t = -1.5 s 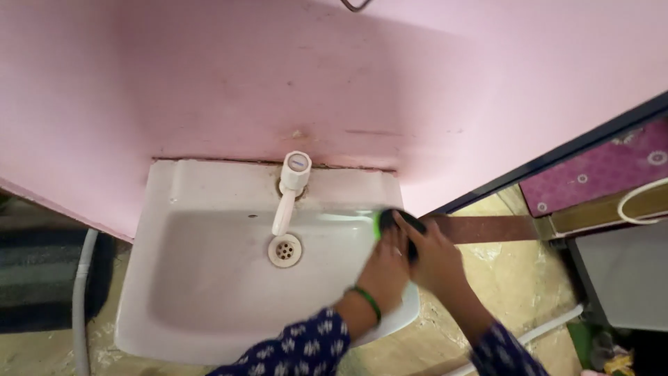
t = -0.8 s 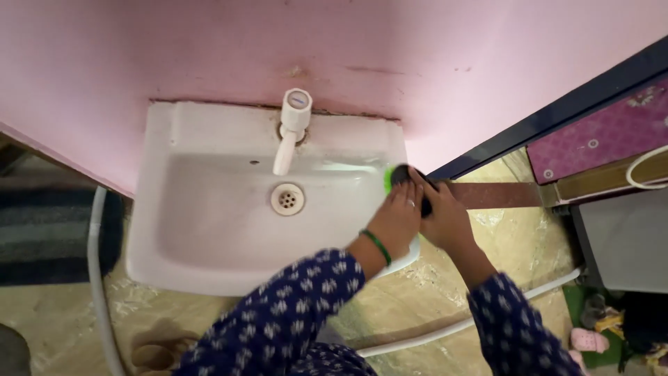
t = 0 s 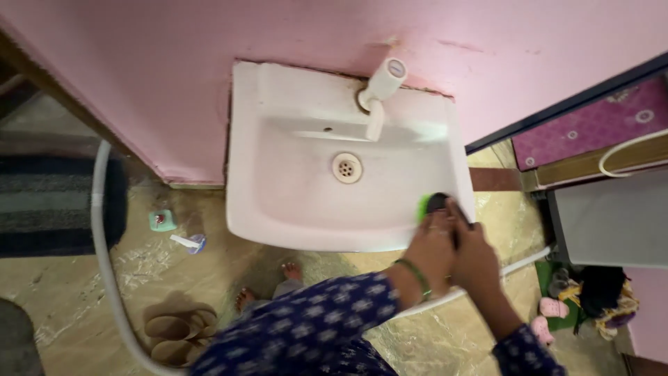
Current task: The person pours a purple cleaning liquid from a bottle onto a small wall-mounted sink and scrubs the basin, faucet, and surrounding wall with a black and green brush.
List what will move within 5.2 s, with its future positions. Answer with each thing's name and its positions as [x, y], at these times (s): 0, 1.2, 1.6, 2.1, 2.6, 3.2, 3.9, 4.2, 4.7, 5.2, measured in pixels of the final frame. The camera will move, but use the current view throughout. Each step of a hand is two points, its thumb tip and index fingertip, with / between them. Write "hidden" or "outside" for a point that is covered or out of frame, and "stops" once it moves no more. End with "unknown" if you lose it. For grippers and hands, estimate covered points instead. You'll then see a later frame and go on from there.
black and green scrub brush: [437, 216] [286, 73] [342, 80] [319, 67] [321, 78] [335, 99] [371, 106] [361, 116] [359, 109] [366, 132]
white swivel faucet spout: [375, 121] [375, 121] [375, 121] [375, 121] [375, 121] [375, 121] [414, 127] [408, 132] stops
left hand: [449, 275]/[449, 230] [309, 143]/[286, 72] [331, 141]/[333, 81] [339, 131]/[330, 85] [286, 109]/[292, 87] [314, 122]/[335, 95] [349, 136]/[360, 101] [334, 126]/[360, 103] [333, 113]/[353, 92] [345, 129]/[360, 106]
right hand: [437, 250]/[444, 200] [296, 96]/[295, 64] [335, 100]/[360, 70] [348, 95]/[320, 67] [317, 105]/[311, 69] [339, 132]/[346, 90] [358, 143]/[376, 98] [330, 143]/[375, 101] [334, 121]/[376, 88] [340, 150]/[378, 109]

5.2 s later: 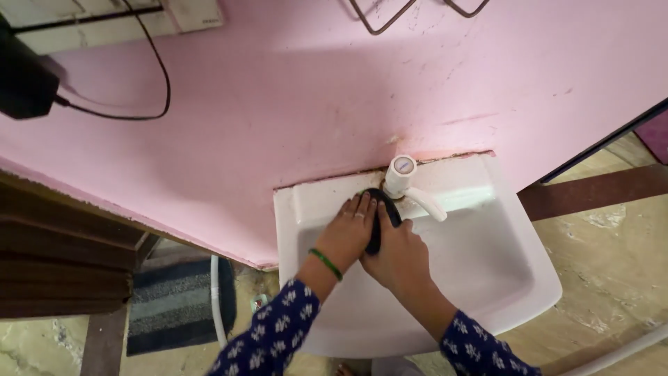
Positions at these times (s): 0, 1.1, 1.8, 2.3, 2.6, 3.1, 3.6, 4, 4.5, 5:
black and green scrub brush: [380, 216] [351, 182] [352, 191] [358, 199] [360, 207] [378, 208] [440, 251] [441, 251] [445, 212] [437, 205]
white swivel faucet spout: [426, 204] [426, 204] [426, 204] [426, 204] [426, 204] [426, 204] [426, 204] [417, 207] [408, 220] [403, 204]
left hand: [363, 217]/[369, 194] [350, 209]/[332, 174] [350, 214]/[330, 183] [355, 227]/[337, 193] [353, 224]/[339, 193] [374, 237]/[356, 207] [436, 268]/[423, 227] [413, 193]/[417, 198] [407, 202]/[409, 210] [396, 264]/[386, 262]
right hand: [360, 243]/[382, 196] [356, 200]/[348, 179] [358, 207]/[352, 192] [363, 210]/[356, 197] [366, 215]/[360, 200] [389, 232]/[380, 213] [451, 277]/[433, 232] [459, 267]/[439, 230] [445, 239]/[430, 203] [453, 223]/[422, 210]

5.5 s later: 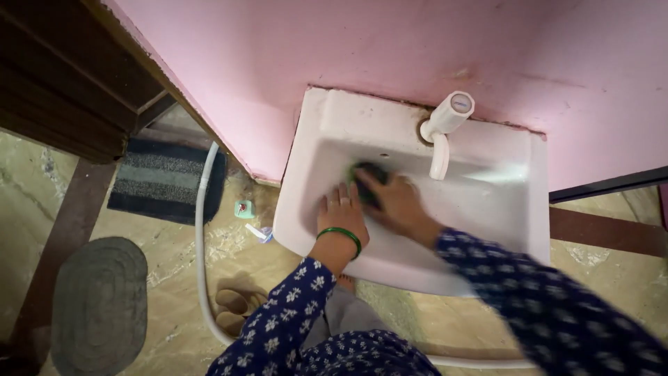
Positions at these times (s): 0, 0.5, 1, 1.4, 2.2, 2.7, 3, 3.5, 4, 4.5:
black and green scrub brush: [369, 183] [410, 219] [403, 245] [310, 171] [411, 282] [451, 275] [523, 264] [567, 173] [545, 186] [556, 214]
left hand: [363, 222]/[348, 185] [406, 237]/[402, 233] [406, 272]/[381, 224] [333, 225]/[305, 154] [420, 333]/[436, 275] [452, 314]/[470, 271] [518, 301]/[541, 266] [545, 238]/[540, 199] [533, 244]/[533, 212] [537, 240]/[528, 201]
right hand: [372, 212]/[366, 171] [410, 244]/[398, 212] [396, 266]/[379, 238] [310, 197]/[312, 168] [406, 309]/[418, 273] [451, 310]/[463, 284] [522, 293]/[537, 262] [552, 196]/[569, 158] [541, 194]/[555, 169] [542, 224]/[564, 185]

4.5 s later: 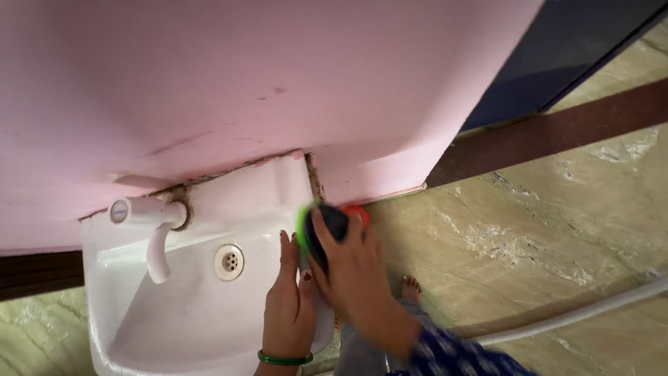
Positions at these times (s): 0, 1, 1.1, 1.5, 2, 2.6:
black and green scrub brush: [322, 235] [324, 254] [310, 210] [328, 300] [285, 328] [204, 343]
left hand: [307, 274]/[289, 234] [308, 274]/[293, 238] [312, 277]/[292, 242] [338, 330]/[297, 291] [289, 375]/[254, 349] [197, 340]/[200, 322]
right hand: [312, 251]/[316, 200] [315, 253]/[330, 214] [306, 222]/[321, 180] [332, 334]/[319, 290] [305, 337]/[276, 350] [216, 349]/[198, 338]

